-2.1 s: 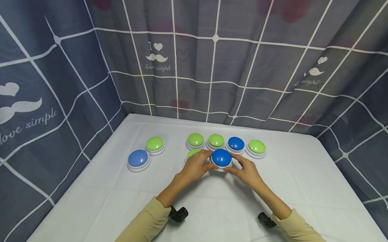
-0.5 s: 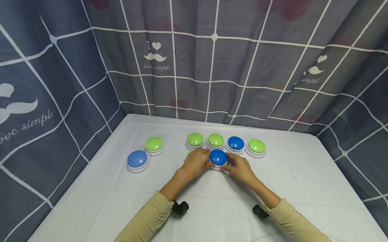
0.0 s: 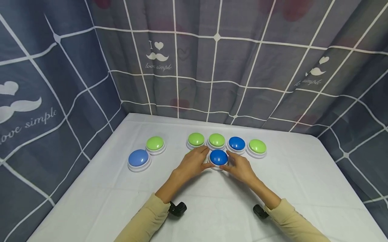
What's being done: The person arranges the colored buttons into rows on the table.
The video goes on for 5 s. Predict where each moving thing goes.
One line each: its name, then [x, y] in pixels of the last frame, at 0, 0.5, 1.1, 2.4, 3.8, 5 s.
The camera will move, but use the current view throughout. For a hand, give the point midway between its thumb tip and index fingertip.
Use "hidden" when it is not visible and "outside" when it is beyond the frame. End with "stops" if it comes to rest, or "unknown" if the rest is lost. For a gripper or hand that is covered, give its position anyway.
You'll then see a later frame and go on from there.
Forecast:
light blue button with white base: [139, 159] [138, 159] [138, 159] [158, 152] [244, 161] [242, 162]
left hand: [210, 159] [158, 150] [130, 162] [150, 155] [237, 163] [234, 165]
right hand: [223, 160] [189, 155] [148, 164] [161, 155] [249, 165] [247, 167]

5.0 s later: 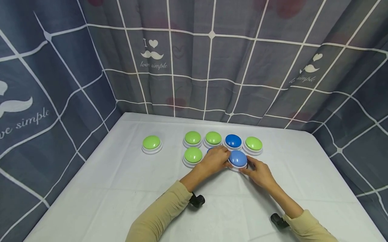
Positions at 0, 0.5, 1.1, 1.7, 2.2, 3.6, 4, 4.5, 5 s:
green button with white base: [152, 143] [152, 143] [152, 143] [149, 144] [149, 144] [221, 144] [247, 153] [264, 161] [261, 163]
left hand: [230, 163] [218, 155] [162, 136] [143, 146] [145, 147] [215, 146] [240, 155] [255, 165] [252, 168]
right hand: [243, 165] [233, 156] [176, 147] [156, 147] [155, 146] [227, 146] [253, 155] [270, 163] [266, 167]

